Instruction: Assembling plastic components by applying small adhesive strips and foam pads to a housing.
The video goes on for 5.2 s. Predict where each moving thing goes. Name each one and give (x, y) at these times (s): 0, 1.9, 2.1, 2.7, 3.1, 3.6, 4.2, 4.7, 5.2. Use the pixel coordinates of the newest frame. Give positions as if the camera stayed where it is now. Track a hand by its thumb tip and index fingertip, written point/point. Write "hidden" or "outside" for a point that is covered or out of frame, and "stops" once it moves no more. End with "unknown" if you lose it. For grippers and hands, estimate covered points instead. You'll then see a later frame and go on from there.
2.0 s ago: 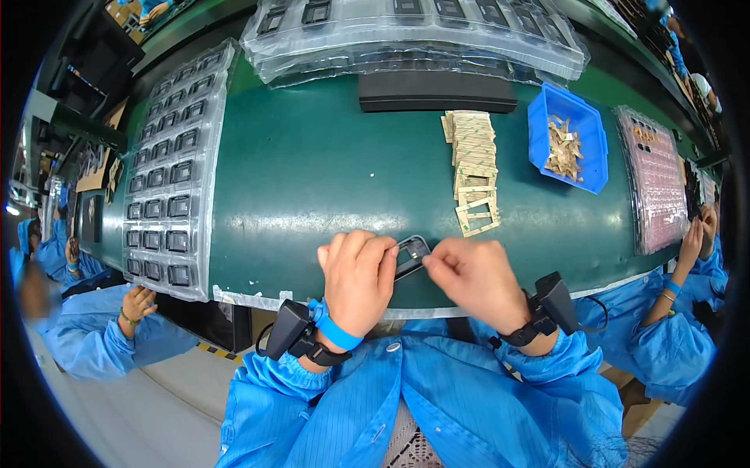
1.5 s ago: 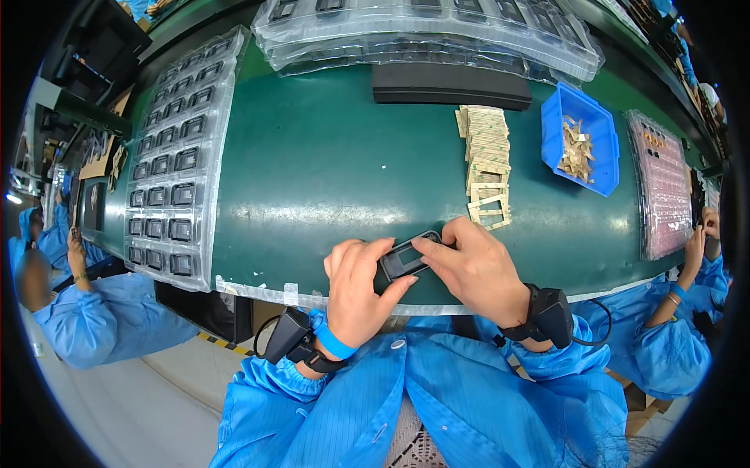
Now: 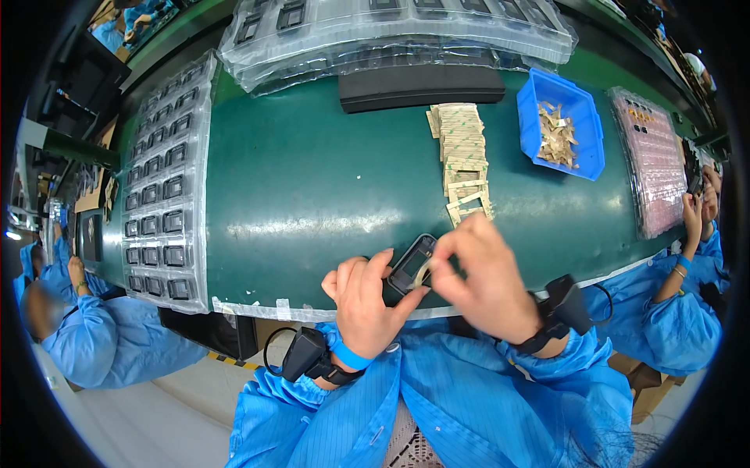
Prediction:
black plastic housing: (410, 267) (405, 260) (398, 147) (333, 7) stops
black plastic housing: (384, 2) (384, 2) (384, 2) outside outside (359, 233) (423, 273) (436, 273) (436, 273)
rectangular adhesive foam frame: (470, 211) (470, 211) (470, 211) (470, 211) (470, 211) (470, 211) (473, 222) (474, 227) (476, 228)
left hand: (413, 292)/(389, 251) (384, 246)/(380, 241) (357, 240)/(355, 240) (378, 243)/(370, 245) (381, 242)/(373, 244) (360, 241)/(374, 239) (407, 257)/(402, 251) (430, 242)/(429, 242) (431, 245)/(436, 252)
right hand: (435, 267)/(440, 258) (429, 245)/(435, 240) (432, 151)/(439, 151) outside/(355, 1) (376, 4)/(391, 6) (367, 257)/(371, 258) (459, 241)/(466, 236) (457, 253)/(459, 243) (451, 257)/(457, 250)

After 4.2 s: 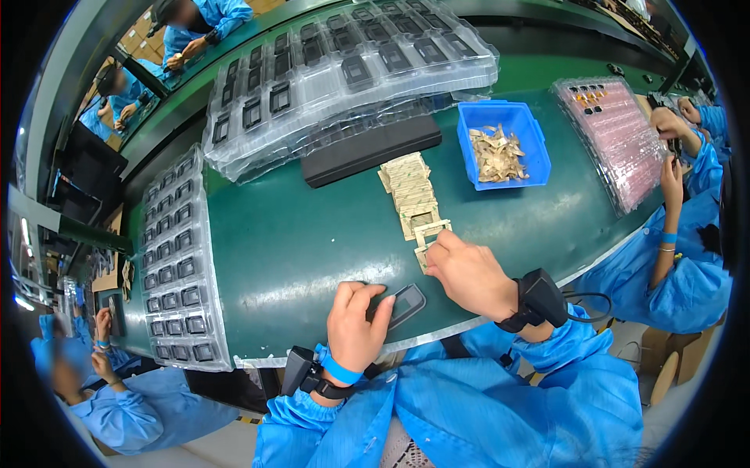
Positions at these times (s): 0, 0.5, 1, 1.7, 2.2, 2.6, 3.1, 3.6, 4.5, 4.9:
rectangular adhesive foam frame: (431, 255) (422, 261) (425, 260) (417, 251) (458, 229) (488, 194) (555, 172) (562, 181) (435, 265) (396, 301)
left hand: (387, 296)/(382, 292) (400, 280)/(401, 280) (401, 282)/(409, 287) (388, 267)/(397, 273) (411, 243)/(417, 243) (456, 227)/(457, 230) (468, 183)/(462, 184) (474, 127)/(468, 143) (408, 278)/(393, 257) (398, 335)/(364, 297)
right hand: (432, 273)/(437, 267) (423, 284)/(422, 276) (419, 289)/(421, 282) (500, 149)/(497, 142) (465, 220)/(463, 217) (474, 240)/(477, 221) (551, 185)/(552, 181) (553, 194)/(555, 189) (449, 263)/(452, 260) (418, 293)/(423, 291)

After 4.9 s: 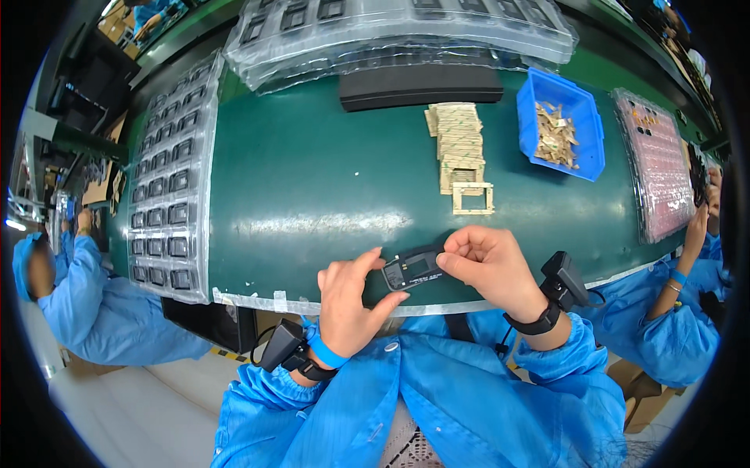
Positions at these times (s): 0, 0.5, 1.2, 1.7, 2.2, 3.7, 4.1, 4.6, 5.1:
black plastic housing: (408, 271) (404, 271) (406, 271) (407, 271) (408, 270) (413, 265) (419, 250) (401, 262) (396, 262)
rectangular adhesive foam frame: (420, 263) (415, 265) (416, 268) (415, 268) (414, 267) (415, 261) (420, 248) (402, 262) (395, 260)
left hand: (401, 299)/(376, 249) (401, 298)/(396, 280) (401, 297)/(396, 280) (401, 297)/(397, 272) (400, 295)/(399, 267) (409, 240)/(411, 231) (413, 265)/(409, 245) (390, 288)/(403, 277) (397, 291)/(407, 277)
right hand: (438, 258)/(443, 257) (434, 262)/(439, 263) (435, 264)/(438, 261) (433, 264)/(438, 259) (434, 264)/(438, 260) (432, 242)/(435, 242) (436, 244)/(445, 249) (439, 270)/(422, 251) (424, 259)/(409, 247)

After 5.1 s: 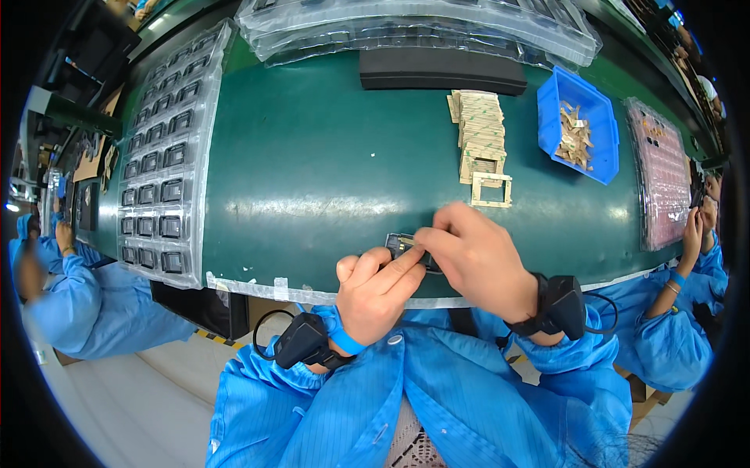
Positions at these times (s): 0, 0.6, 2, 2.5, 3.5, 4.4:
left hand: (406, 282)/(418, 267) (409, 283)/(418, 265) (396, 244)/(397, 230) (393, 233)/(388, 226) (413, 271)/(400, 242) (417, 276)/(410, 255)
right hand: (439, 249)/(424, 237) (407, 243)/(403, 239) (519, 175)/(520, 169) (427, 239)/(435, 237) (425, 253)/(423, 236) (436, 239)/(439, 232)

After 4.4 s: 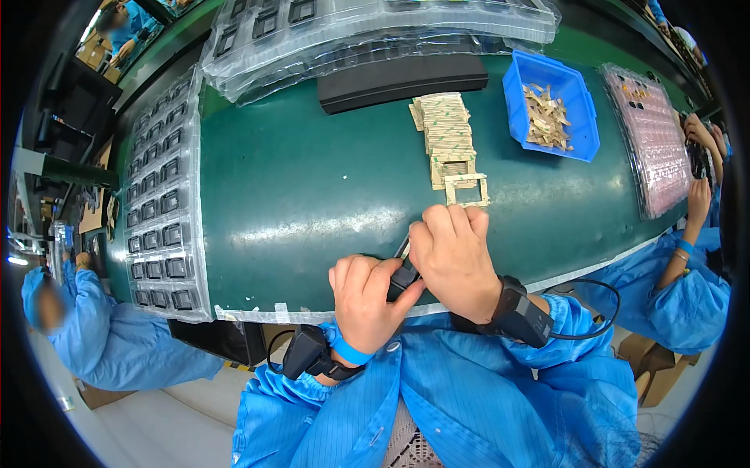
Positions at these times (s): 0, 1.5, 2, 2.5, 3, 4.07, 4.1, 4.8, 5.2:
black plastic housing: (405, 269) (411, 251) (398, 258) (389, 160) (365, 0) outside stops
black plastic housing: outside outside outside outside hidden (367, 229) (373, 229) (427, 262) (427, 262)
rectangular adhesive foam frame: (405, 260) (411, 251) (398, 258) (389, 160) (365, 0) outside stops
rectangular adhesive foam frame: (466, 191) (466, 191) (466, 191) (466, 191) (466, 191) (466, 191) (466, 191) (444, 224) (455, 221)
left hand: (410, 283)/(398, 264) (398, 245)/(393, 238) (385, 247)/(383, 246) (351, 231)/(349, 218) (374, 232)/(366, 221) (360, 229)/(371, 217) (365, 232)/(375, 220) (412, 228)/(410, 221) (421, 241)/(422, 240)
right hand: (422, 245)/(423, 239) (420, 241)/(418, 234) (412, 245)/(415, 246) (424, 158)/(429, 155) outside (375, 243)/(377, 244) (382, 251)/(382, 251) (457, 238)/(455, 229) (446, 241)/(451, 234)

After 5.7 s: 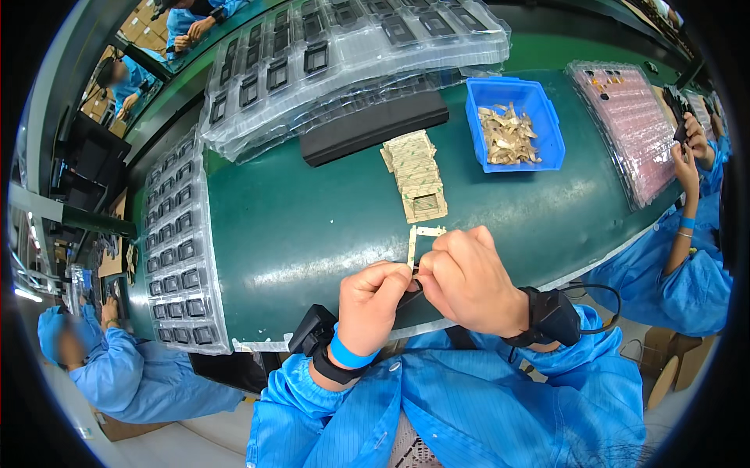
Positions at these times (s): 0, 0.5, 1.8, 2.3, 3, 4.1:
rectangular adhesive foam frame: (425, 247) (414, 241) (486, 196) (545, 183) (519, 188) (405, 285)
left hand: (405, 273)/(415, 276) (392, 261)/(403, 274) (468, 215)/(471, 218) (480, 172)/(478, 171) (488, 173)/(485, 198) (404, 314)/(375, 283)
right hand: (424, 275)/(427, 269) (518, 113)/(518, 107) (490, 225)/(493, 209) (559, 183)/(552, 179) (521, 219)/(529, 200) (425, 276)/(427, 275)

